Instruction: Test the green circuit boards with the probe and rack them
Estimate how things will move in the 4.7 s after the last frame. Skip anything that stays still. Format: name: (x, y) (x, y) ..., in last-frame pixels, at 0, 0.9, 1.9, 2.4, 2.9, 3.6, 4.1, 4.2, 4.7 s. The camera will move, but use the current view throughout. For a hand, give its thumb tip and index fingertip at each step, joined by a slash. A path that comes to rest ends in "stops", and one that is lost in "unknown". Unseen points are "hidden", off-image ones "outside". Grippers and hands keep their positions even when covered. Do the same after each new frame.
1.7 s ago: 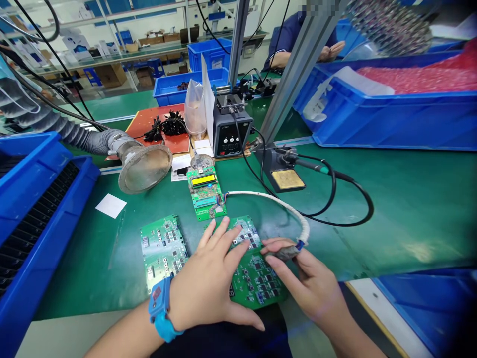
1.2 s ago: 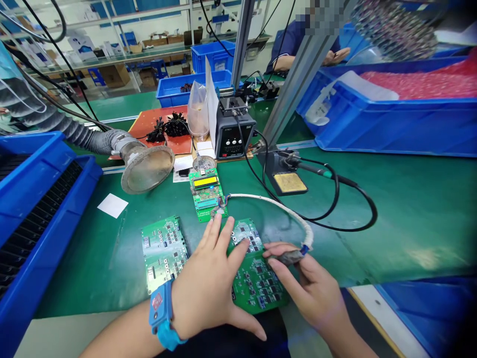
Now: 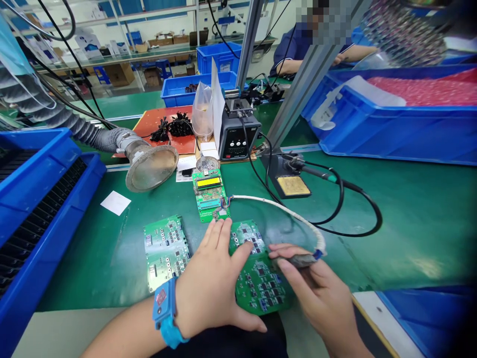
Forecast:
test probe with white cable: (302, 261) (272, 221) (268, 220) (268, 220) (268, 220) (270, 221) (289, 256) (290, 256) (289, 262)
left hand: (267, 339)/(250, 243) (267, 335)/(254, 253) (262, 323)/(250, 253) (260, 319)/(263, 291) (260, 319)/(260, 281) (259, 316)/(258, 275) (257, 314)/(258, 275) (257, 314)/(258, 275) (259, 320)/(259, 274)
right hand: (283, 258)/(280, 256) (258, 222)/(256, 218) (256, 223)/(254, 219) (256, 223)/(254, 219) (255, 224)/(253, 220) (256, 223)/(254, 219) (276, 260)/(272, 255) (275, 260)/(270, 255) (272, 261)/(272, 261)

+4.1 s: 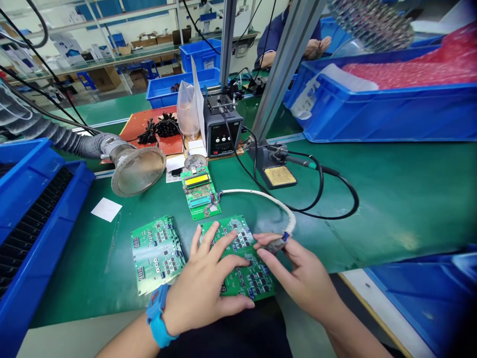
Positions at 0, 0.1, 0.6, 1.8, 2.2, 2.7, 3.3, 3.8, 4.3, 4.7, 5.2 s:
test probe with white cable: (275, 245) (276, 245) (275, 250) (276, 250) (276, 250) (278, 250) (262, 214) (251, 213) (249, 212) (248, 209) (246, 207)
green circuit board: (236, 259) (236, 259) (236, 259) (236, 259) (236, 259) (236, 259) (168, 253) (158, 255) stops
left hand: (249, 304)/(248, 266) (249, 304)/(248, 266) (251, 309)/(249, 265) (261, 325)/(235, 231) (261, 329)/(237, 232) (257, 325)/(236, 233) (167, 294)/(166, 228) (251, 311)/(232, 239) (250, 307)/(235, 239) (249, 305)/(240, 257) (248, 305)/(238, 262)
right hand: (263, 249)/(259, 245) (262, 250)/(258, 245) (260, 251)/(259, 251) (261, 252)/(258, 248) (260, 251)/(259, 248) (261, 252)/(259, 249) (249, 216)/(246, 212) (239, 215)/(237, 212) (237, 214)/(236, 214) (236, 212)/(235, 214) (235, 211)/(234, 214)

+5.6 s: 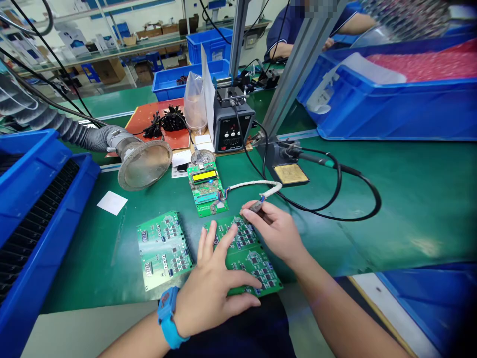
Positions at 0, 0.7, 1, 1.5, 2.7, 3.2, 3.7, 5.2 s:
test probe with white cable: (256, 207) (256, 207) (256, 207) (256, 207) (278, 246) stops
left hand: (253, 299)/(259, 286) (253, 305)/(243, 240) (254, 307)/(243, 240) unknown
right hand: (244, 209)/(241, 211) (244, 211)/(242, 212) (244, 211)/(242, 211) (244, 212)/(243, 210) (263, 250)/(261, 245) stops

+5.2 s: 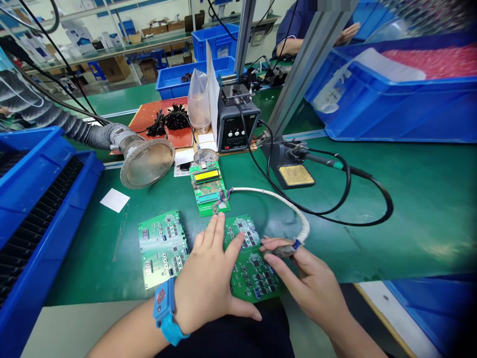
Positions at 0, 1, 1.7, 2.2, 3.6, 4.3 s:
test probe with white cable: (285, 251) (263, 215) (261, 214) (261, 213) (260, 214) (283, 247)
left hand: (260, 327)/(242, 234) (267, 321)/(245, 239) (261, 310)/(244, 242) (259, 312)/(246, 245) (264, 320)/(253, 283) (261, 312)/(255, 290)
right hand: (268, 255)/(264, 250) (249, 217)/(248, 213) (248, 217)/(246, 215) (248, 217)/(246, 215) (248, 217)/(246, 215) (269, 252)/(264, 245)

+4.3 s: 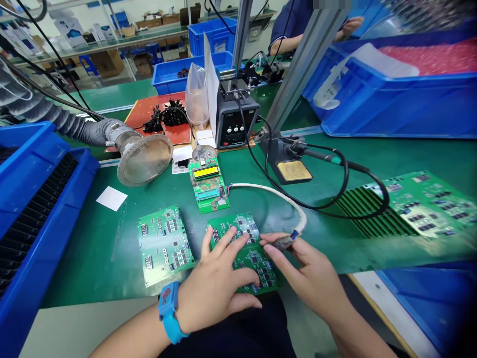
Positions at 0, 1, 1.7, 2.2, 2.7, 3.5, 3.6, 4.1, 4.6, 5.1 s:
test probe with white cable: (284, 242) (280, 248) (282, 250) (281, 250) (282, 250) (281, 251) (281, 250) (268, 210) (263, 210) (262, 211)
green circuit board: (242, 257) (242, 257) (242, 257) (242, 257) (242, 257) (242, 257) (242, 257) (170, 243) (165, 248) (165, 248)
right hand: (270, 247)/(265, 240) (265, 249)/(264, 246) (268, 253)/(262, 248) (267, 251)/(263, 248) (267, 253)/(264, 248) (267, 253)/(263, 249) (268, 253)/(264, 248) (254, 211)/(252, 208) (251, 213)/(250, 210) (250, 212)/(249, 212)

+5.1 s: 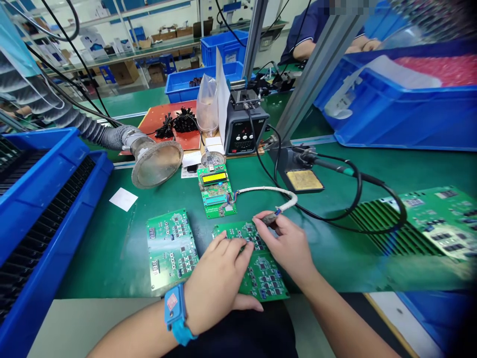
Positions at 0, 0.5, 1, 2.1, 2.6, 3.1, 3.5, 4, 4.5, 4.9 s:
test probe with white cable: (269, 219) (269, 217) (269, 219) (269, 218) (269, 218) (292, 253) (291, 257) stops
left hand: (266, 320)/(255, 244) (268, 320)/(254, 246) (264, 314)/(264, 271) (262, 319)/(250, 246) (263, 320)/(250, 247) (261, 317)/(252, 247) (261, 318)/(252, 247) (262, 319)/(253, 247) (259, 315)/(251, 247) (265, 332)/(250, 247)
right hand: (257, 219)/(256, 220) (257, 220)/(255, 219) (257, 221)/(255, 219) (257, 221)/(255, 219) (257, 220)/(255, 219) (278, 255)/(274, 250) (277, 257)/(273, 252) stops

